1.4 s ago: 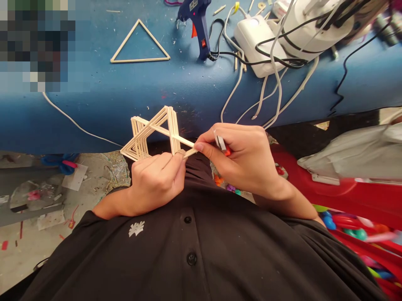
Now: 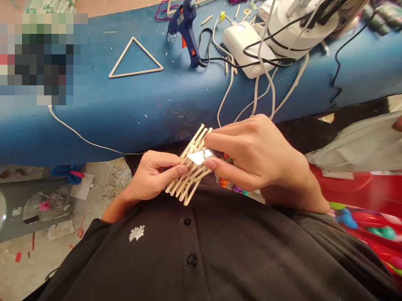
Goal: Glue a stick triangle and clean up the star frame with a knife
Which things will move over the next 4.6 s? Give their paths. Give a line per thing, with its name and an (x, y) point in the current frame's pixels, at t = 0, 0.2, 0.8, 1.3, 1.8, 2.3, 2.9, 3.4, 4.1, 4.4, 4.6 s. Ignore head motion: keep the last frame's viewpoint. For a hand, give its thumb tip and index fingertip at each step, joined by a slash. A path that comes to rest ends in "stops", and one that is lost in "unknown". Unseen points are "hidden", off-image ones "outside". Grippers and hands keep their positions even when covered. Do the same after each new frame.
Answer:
wooden stick star frame: (190, 166) (191, 166) (191, 169) (187, 168) (190, 166) (192, 153) (185, 154) (170, 157) (172, 159) (171, 156) (171, 160)
red utility knife: (214, 156) (214, 157) (232, 134) (225, 148) (226, 135) (240, 152) (242, 128) (217, 121) (211, 131) (211, 124) (246, 92)
left hand: (196, 170)/(189, 182) (198, 170)/(186, 184) (198, 173)/(192, 182) (197, 167)/(192, 175) (198, 164)/(195, 174) (194, 151)/(192, 168) (149, 169)/(131, 135) (159, 169)/(174, 143) (151, 171)/(172, 148) (153, 166)/(174, 142) (156, 174)/(173, 144)
right hand: (199, 161)/(225, 158) (198, 159)/(227, 159) (208, 138)/(233, 144) (201, 148)/(205, 158) (210, 138)/(219, 149) (203, 154)/(205, 133) (203, 130)/(197, 129) (206, 117)/(188, 111) (212, 112)/(217, 136) (217, 96)/(221, 120) (249, 74)/(243, 104)

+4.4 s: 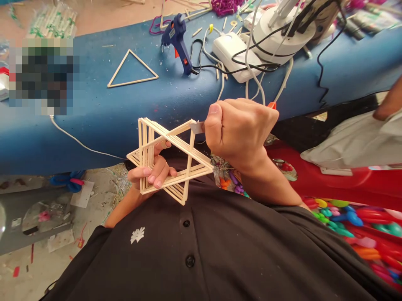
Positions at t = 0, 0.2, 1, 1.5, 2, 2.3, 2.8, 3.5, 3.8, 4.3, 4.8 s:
wooden stick star frame: (169, 159) (168, 163) (169, 160) (167, 161) (171, 164) (170, 161) (169, 159) (171, 151) (176, 136) (178, 135) (184, 148)
red utility knife: (205, 127) (235, 97) (208, 131) (242, 107) (218, 123) (235, 125) (237, 114) (257, 120) (261, 150) (217, 167) (259, 147)
left hand: (151, 169)/(171, 145) (154, 177)/(169, 147) (161, 176)/(173, 142) (158, 180)/(170, 159) (163, 184)/(163, 191) (161, 176)/(175, 159) (153, 174)/(168, 148) (155, 162)/(169, 144) (155, 138)/(169, 129) (168, 136)/(172, 132) (176, 159)/(182, 145)
right hand: (208, 101)/(214, 123) (236, 80)/(234, 108) (212, 111)/(217, 132) (248, 81)/(245, 122) (222, 102)/(225, 130) (194, 130)/(204, 126) (202, 108)/(201, 122) (227, 115)/(227, 126) (222, 147)/(222, 134) (197, 159)/(184, 163) (212, 144)/(214, 144)

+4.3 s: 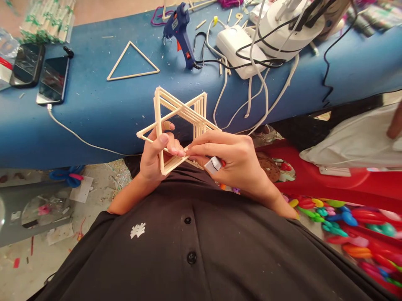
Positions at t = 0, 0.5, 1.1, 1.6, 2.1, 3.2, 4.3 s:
wooden stick star frame: (178, 130) (184, 143) (183, 140) (176, 144) (171, 151) (172, 152) (168, 154)
red utility knife: (217, 164) (262, 144) (234, 118) (225, 124) (221, 126) (253, 129) (242, 130)
left hand: (169, 131)/(172, 127) (176, 154)/(183, 141) (120, 150)/(171, 135) (124, 155)/(162, 144) (149, 183)/(156, 164) (165, 194)/(162, 177) (140, 175)/(151, 164)
right hand: (198, 156)/(184, 159) (213, 139)/(216, 140) (206, 113)/(214, 123) (198, 118)/(207, 130) (207, 130)/(214, 135) (216, 122)/(214, 120) (212, 132)/(204, 120)

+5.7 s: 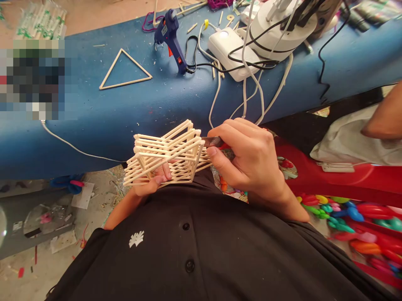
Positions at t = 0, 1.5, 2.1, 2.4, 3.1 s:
red utility knife: (218, 142) (215, 138) (241, 126) (215, 140) (211, 141)
left hand: (161, 179)/(161, 181) (170, 176)/(166, 179) (158, 179)/(152, 182) (161, 178)/(154, 182) (161, 182)/(160, 182)
right hand: (209, 147)/(209, 148) (206, 139)/(209, 143) (229, 128)/(240, 138) (206, 142)/(212, 148) (202, 143)/(206, 146)

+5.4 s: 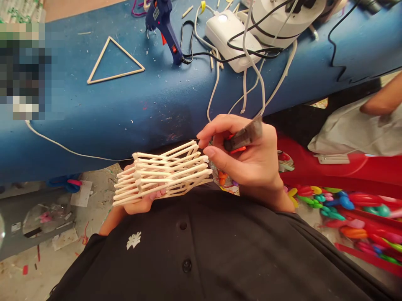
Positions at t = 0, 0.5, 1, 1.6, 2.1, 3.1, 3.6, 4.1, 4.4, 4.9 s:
wooden stick star frame: hidden (167, 170) (167, 166) (167, 162) (167, 160) (171, 157) (170, 159) (170, 160) (169, 161) (172, 165)
red utility knife: (239, 140) (248, 152) (244, 151) (227, 151) (228, 153) (221, 139) (216, 137) (216, 132) (270, 127) (257, 143)
right hand: (202, 150)/(200, 143) (206, 151)/(202, 149) (207, 144)/(201, 152) (211, 146)/(203, 153) (210, 143)/(209, 149) (217, 145)/(209, 133) (212, 142)/(208, 131) (227, 128)/(226, 129) (245, 121)/(242, 123) (218, 143)/(213, 150)

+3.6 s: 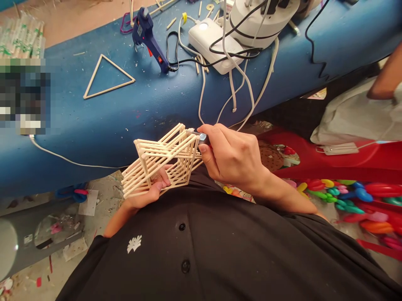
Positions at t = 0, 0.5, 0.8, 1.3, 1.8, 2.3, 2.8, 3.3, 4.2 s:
wooden stick star frame: (164, 163) (164, 164) (164, 165) (166, 169) (164, 163) (168, 163) (163, 164) (169, 167) (154, 167)
red utility knife: (205, 139) (206, 133) (254, 125) (239, 142) (225, 139) (227, 136) (307, 129) (220, 149) (207, 140)
right hand: (201, 144)/(198, 134) (214, 129)/(216, 129) (230, 121)/(228, 123) (203, 144)/(199, 152) (202, 136)/(199, 144) (198, 130)/(196, 133) (269, 128)/(266, 120) (190, 161)/(185, 125) (192, 147)/(188, 130)

